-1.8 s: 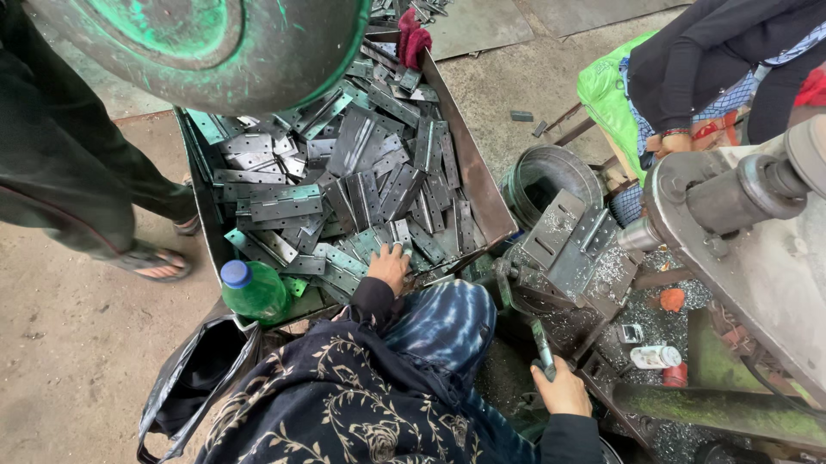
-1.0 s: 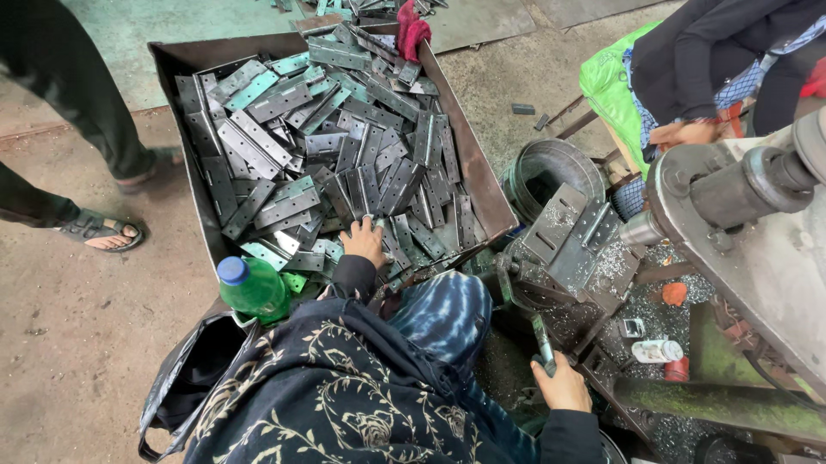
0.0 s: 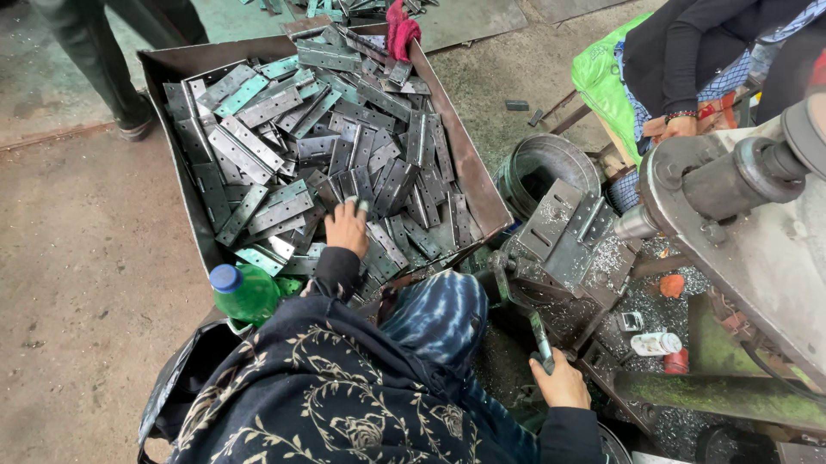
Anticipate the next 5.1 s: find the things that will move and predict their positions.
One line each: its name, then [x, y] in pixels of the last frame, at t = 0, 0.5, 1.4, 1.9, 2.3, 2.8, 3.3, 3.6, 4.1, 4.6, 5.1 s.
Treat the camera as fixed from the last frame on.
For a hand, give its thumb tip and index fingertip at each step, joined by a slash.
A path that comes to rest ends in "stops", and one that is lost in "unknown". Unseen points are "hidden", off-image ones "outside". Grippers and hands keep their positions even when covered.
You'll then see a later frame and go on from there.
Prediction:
steel butt hinge: [580, 238] [580, 238] [580, 238] [580, 238] [580, 238] [580, 238] [580, 238] [586, 211] [593, 202] hidden hidden
steel butt hinge: [352, 188] [352, 148] [533, 224] [577, 266] [574, 262] [572, 257] [568, 261] [574, 253] [580, 246] [577, 241] [576, 237]
bent metal drill press lever: [533, 314] [530, 317] [531, 323] [535, 323] [529, 321] [530, 317] [532, 319] [535, 315] [515, 324] [518, 329] [524, 321]
left hand: [361, 228]/[364, 203] [369, 182]/[372, 163] [502, 199]/[501, 161] [538, 283]/[542, 261] [526, 285]/[532, 269] [522, 280]/[529, 273] [516, 277]/[528, 274] [519, 268]/[542, 263] [530, 280]/[539, 265] [545, 272]/[541, 258] [548, 264]/[546, 252]
right hand: [531, 360]/[550, 350] [529, 363]/[548, 351] [519, 367]/[537, 356] [520, 368]/[538, 358] [514, 370]/[535, 359] [518, 367]/[538, 353] [520, 365]/[542, 353] [522, 365]/[541, 356] [496, 376]/[521, 368] [503, 382]/[524, 371] [514, 375]/[535, 361]

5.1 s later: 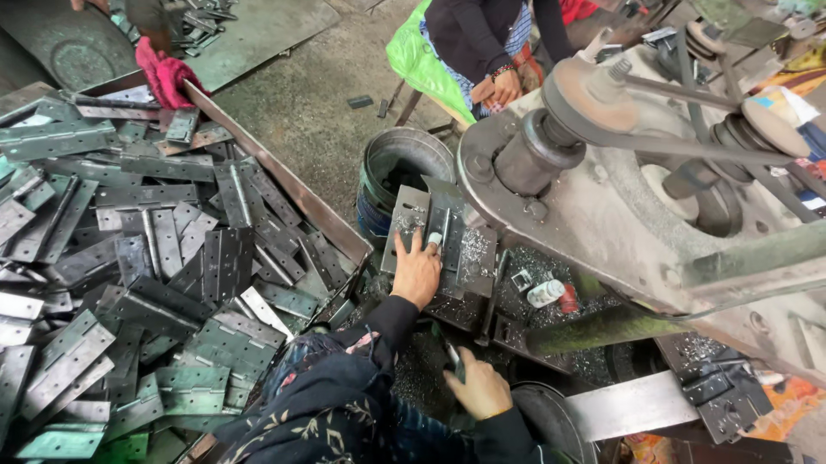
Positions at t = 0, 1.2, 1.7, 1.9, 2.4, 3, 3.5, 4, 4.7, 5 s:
steel butt hinge: [444, 237] [448, 211] [444, 243] [442, 259] [443, 260] [470, 269] [442, 259] [443, 253] [443, 242] [447, 245]
left hand: [438, 263]/[434, 251] [439, 252]/[434, 238] [435, 291]/[427, 282] [432, 307]/[427, 296] [438, 285]/[445, 269] [435, 259]/[431, 236] [432, 303]/[431, 266] [427, 285]/[433, 261] [439, 269]/[429, 256] [440, 271]/[433, 258]
right hand: [448, 380]/[463, 355] [434, 394]/[454, 375] [449, 371]/[462, 351] [450, 368]/[464, 348] [450, 367]/[463, 348] [491, 301]/[502, 290] [441, 312]/[446, 284] [432, 393]/[455, 368] [431, 392]/[452, 370] [442, 388]/[460, 361]

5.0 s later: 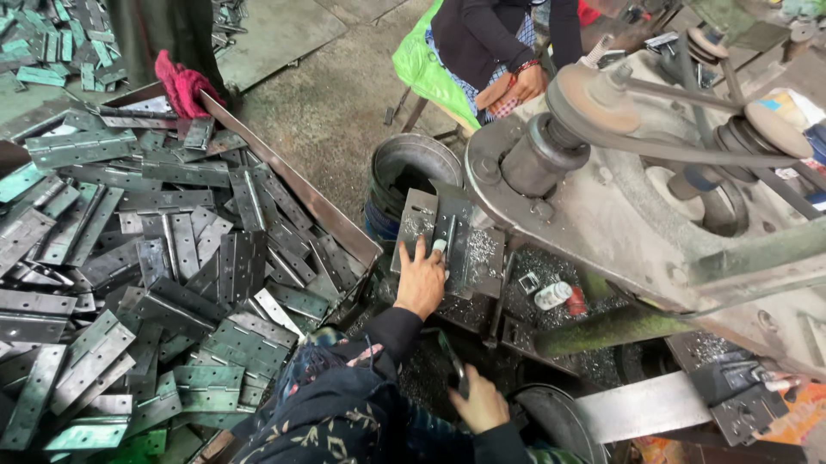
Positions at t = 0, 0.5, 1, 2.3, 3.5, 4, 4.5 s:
steel butt hinge: [450, 245] [452, 233] [445, 221] [447, 216] [450, 232] stops
bent metal drill press lever: [441, 336] [436, 341] [434, 333] [436, 327] [444, 318] stops
left hand: [444, 270]/[437, 257] [445, 266]/[439, 251] [443, 259]/[435, 242] [441, 258]/[431, 240] [318, 295]/[306, 273] [300, 331]/[274, 297] [298, 326]/[289, 295]
right hand: [449, 386]/[466, 360] [440, 391]/[463, 370] [444, 384]/[460, 360] [445, 379]/[461, 355] [460, 362]/[473, 338] stops

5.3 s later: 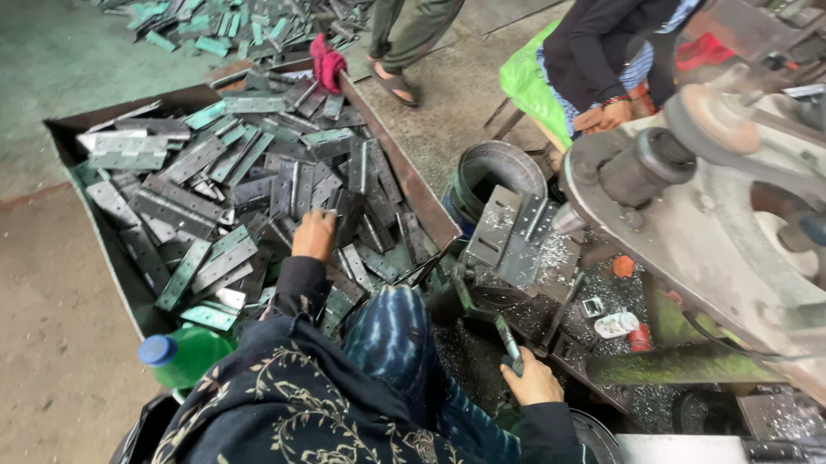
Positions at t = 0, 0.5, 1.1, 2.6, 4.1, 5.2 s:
steel butt hinge: [527, 238] [527, 238] [527, 238] [529, 208] hidden hidden
steel butt hinge: hidden [318, 187] [484, 243] [515, 254] [521, 233] [519, 239]
left hand: [330, 225]/[332, 213] [318, 203]/[324, 181] [463, 248]/[454, 223] [495, 289]/[493, 271] [511, 255]/[507, 247] [505, 270]/[503, 252]
right hand: [503, 367]/[520, 349] [497, 368]/[516, 348] [497, 370]/[515, 351] [478, 385]/[502, 369] [485, 377]/[504, 362] [485, 380]/[505, 364]

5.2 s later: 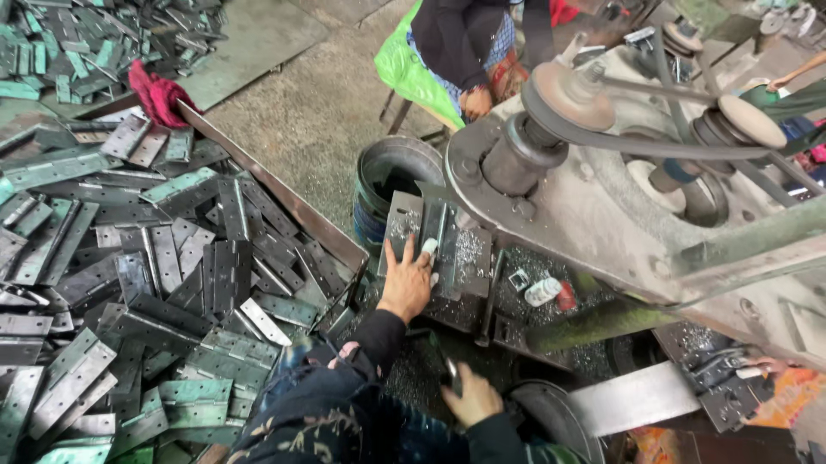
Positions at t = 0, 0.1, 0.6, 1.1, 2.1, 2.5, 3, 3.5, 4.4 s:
steel butt hinge: [439, 238] [437, 235] [438, 221] [433, 253] [458, 273] [437, 268] [438, 258] [438, 256] [436, 248]
left hand: [433, 274]/[427, 255] [432, 266]/[425, 250] [428, 253]/[428, 235] [425, 297]/[419, 289] [433, 260]/[435, 251] [421, 266]/[419, 238] [429, 294]/[425, 272] [422, 288]/[422, 272] [429, 275]/[426, 262]
right hand: [443, 387]/[460, 362] [448, 380]/[463, 355] [435, 400]/[454, 379] [447, 377]/[460, 356] [482, 297]/[489, 287] [453, 307]/[455, 294] [449, 374]/[464, 343] [447, 380]/[463, 352] [450, 378]/[465, 354]

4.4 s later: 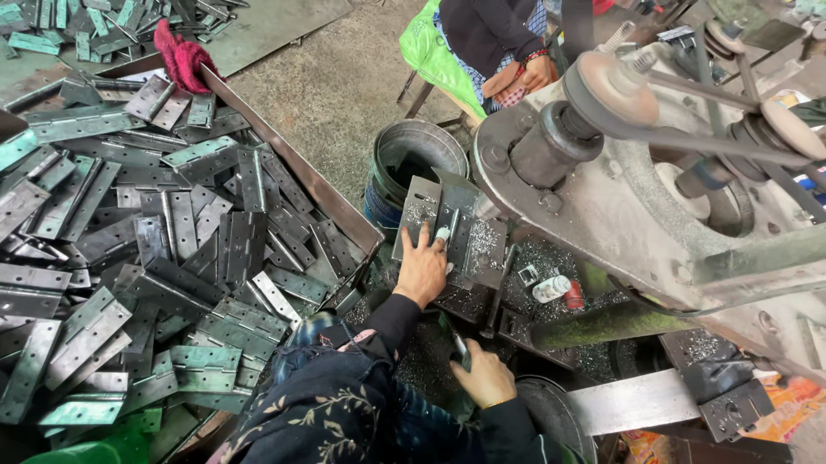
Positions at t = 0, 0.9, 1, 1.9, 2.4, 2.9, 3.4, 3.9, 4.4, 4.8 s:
steel butt hinge: [453, 236] [454, 214] [457, 214] [461, 201] [457, 224] stops
bent metal drill press lever: [444, 320] [433, 326] [436, 328] [439, 322] [450, 307] stops
left hand: [442, 262]/[440, 249] [451, 245]/[444, 238] [450, 251]/[446, 233] [451, 247]/[442, 229] [419, 272]/[417, 243] [368, 275]/[358, 251] [370, 274]/[363, 248] [378, 275]/[369, 252] [383, 277]/[377, 250] [335, 285]/[325, 259]
right hand: [454, 366]/[469, 344] [439, 378]/[458, 358] [438, 378]/[458, 362] [441, 377]/[459, 361] [470, 351]/[479, 319] [478, 344]/[479, 312] [483, 335]/[486, 302] [483, 337]/[484, 302] [483, 336]/[487, 303] [484, 343]/[490, 309]

